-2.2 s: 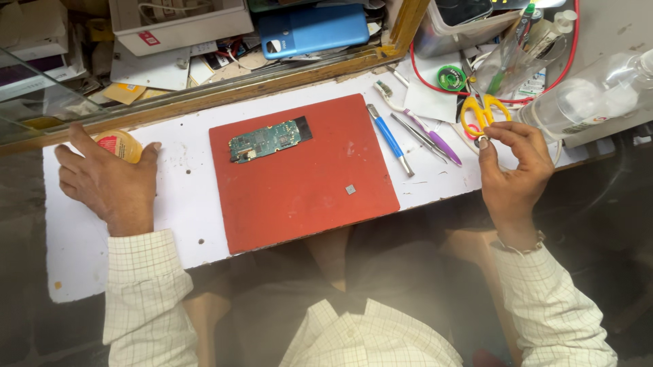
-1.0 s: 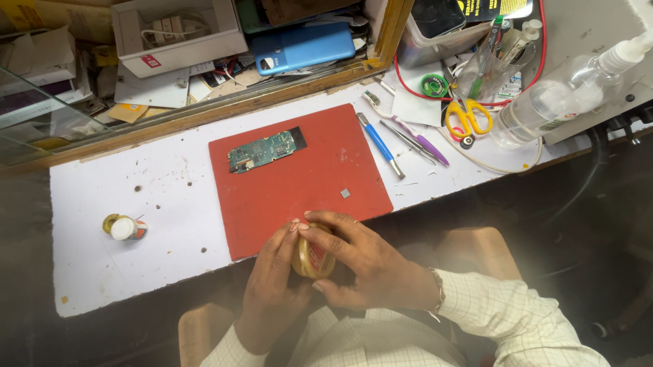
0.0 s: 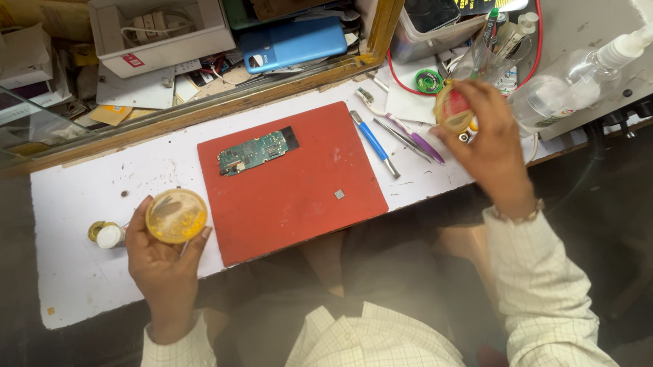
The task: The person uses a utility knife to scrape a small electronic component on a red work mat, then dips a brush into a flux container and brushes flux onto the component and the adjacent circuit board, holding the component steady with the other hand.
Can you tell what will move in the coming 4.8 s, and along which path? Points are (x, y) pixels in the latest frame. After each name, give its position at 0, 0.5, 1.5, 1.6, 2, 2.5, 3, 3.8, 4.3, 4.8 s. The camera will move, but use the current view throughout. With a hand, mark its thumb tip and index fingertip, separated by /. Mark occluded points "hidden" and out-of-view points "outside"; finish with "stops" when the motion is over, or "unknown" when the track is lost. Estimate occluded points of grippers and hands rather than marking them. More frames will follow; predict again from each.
round yellow flux tub: (177, 216) (180, 207) (213, 214) (231, 213) (303, 190) (305, 192) (308, 195) (306, 193) (187, 200) (169, 207)
round flux tub lid with red label: (456, 107) (443, 103) stops
small steel scalpel blade: hidden hidden hidden (467, 184) (397, 195) (337, 190) (333, 197) (344, 193) (362, 198) (354, 195)
left hand: (204, 230)/(151, 198) (204, 219)/(160, 195) (238, 233)/(191, 200) (256, 234)/(211, 196) (315, 212)/(292, 164) (316, 216)/(298, 170) (314, 216)/(310, 172) (311, 215)/(301, 171) (217, 213)/(162, 189) (206, 220)/(137, 208)
right hand: (431, 133)/(452, 82) (434, 135)/(429, 119) (458, 197)/(460, 187) (466, 194)/(470, 188) (405, 189)/(409, 178) (348, 193)/(341, 181) (343, 199)/(340, 192) (355, 195)/(351, 190) (370, 197)/(368, 187) (364, 197)/(358, 190)

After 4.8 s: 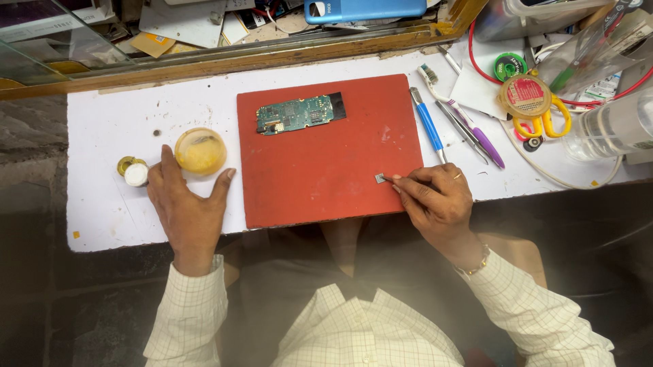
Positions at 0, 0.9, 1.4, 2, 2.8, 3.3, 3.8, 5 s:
left hand: (232, 175)/(167, 149) (375, 215)/(375, 184) (375, 214)/(374, 185) (375, 213)/(374, 184) stops

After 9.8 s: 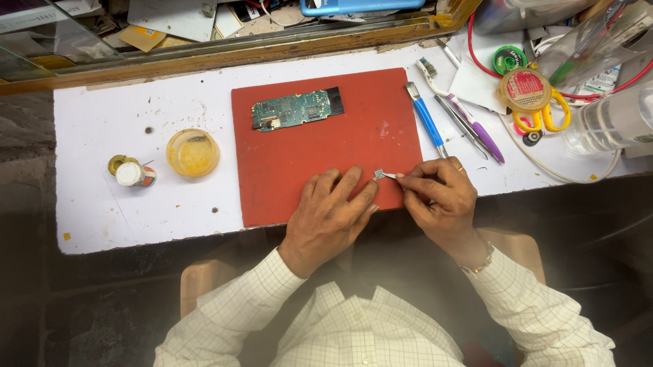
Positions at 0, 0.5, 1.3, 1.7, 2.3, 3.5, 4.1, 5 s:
round yellow flux tub: (193, 153) (193, 153) (193, 153) (193, 153) (193, 153) (316, 181) (320, 181) (311, 173)
small steel scalpel blade: (391, 175) (396, 176) (390, 181) (391, 173) (391, 180) (343, 188) (341, 187) (363, 179)
left hand: (373, 208)/(372, 181) (374, 209)/(373, 181) (372, 205)/(368, 176) (372, 204)/(367, 175) (251, 158)/(180, 133) (321, 189)/(319, 162) (324, 186)/(332, 166) (315, 189)/(298, 148)
right hand: (408, 184)/(400, 175) (412, 182)/(406, 174) (406, 182)/(399, 176) (406, 181)/(400, 173) (407, 183)/(404, 177) (360, 192)/(352, 188) (355, 192)/(349, 186) (379, 182)/(376, 174)

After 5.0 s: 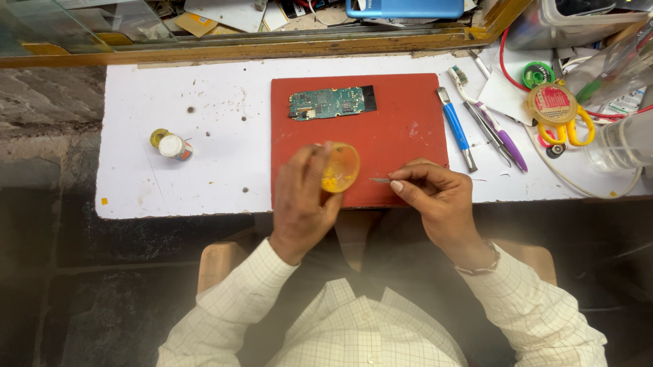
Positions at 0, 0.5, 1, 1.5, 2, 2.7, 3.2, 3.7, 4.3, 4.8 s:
round yellow flux tub: (337, 167) (268, 151) (359, 191) (365, 193) (357, 188) (239, 148) stops
small steel scalpel blade: (383, 180) (406, 176) (377, 207) (373, 211) (378, 211) (417, 177) (412, 179) stops
left hand: (335, 186)/(326, 142) (287, 169)/(245, 130) (356, 202)/(364, 177) (357, 201)/(374, 191) (353, 199)/(356, 174) (266, 163)/(220, 131) (389, 204)/(389, 175) (391, 210)/(393, 173) stops
right hand: (398, 185)/(396, 177) (420, 182)/(419, 176) (391, 210)/(386, 204) (387, 219)/(382, 211) (395, 215)/(392, 209) (431, 183)/(430, 178) (425, 186)/(423, 180) (426, 186)/(424, 177) (429, 192)/(420, 183) (430, 190)/(422, 183)

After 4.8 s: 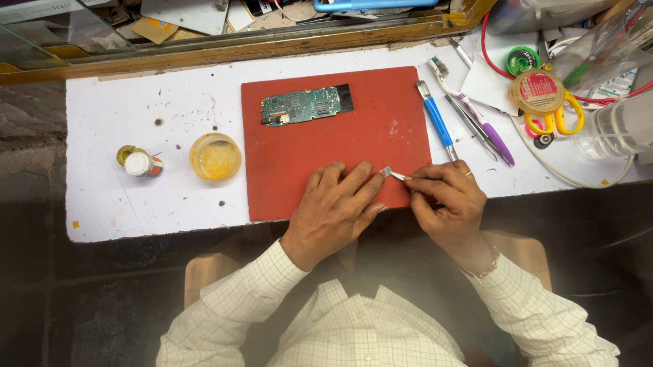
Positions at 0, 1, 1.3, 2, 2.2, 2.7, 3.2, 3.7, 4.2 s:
small steel scalpel blade: (399, 176) (395, 173) (398, 175) (398, 173) (396, 174) (397, 177) (398, 177) (395, 173) (415, 149)
right hand: (419, 184)/(410, 178) (415, 183)/(407, 175) (416, 182)/(408, 176) (417, 182)/(409, 175) (417, 182)/(409, 176) (417, 185)/(408, 178) (420, 182)/(412, 175) (411, 179)/(406, 171) (430, 162)/(430, 152)

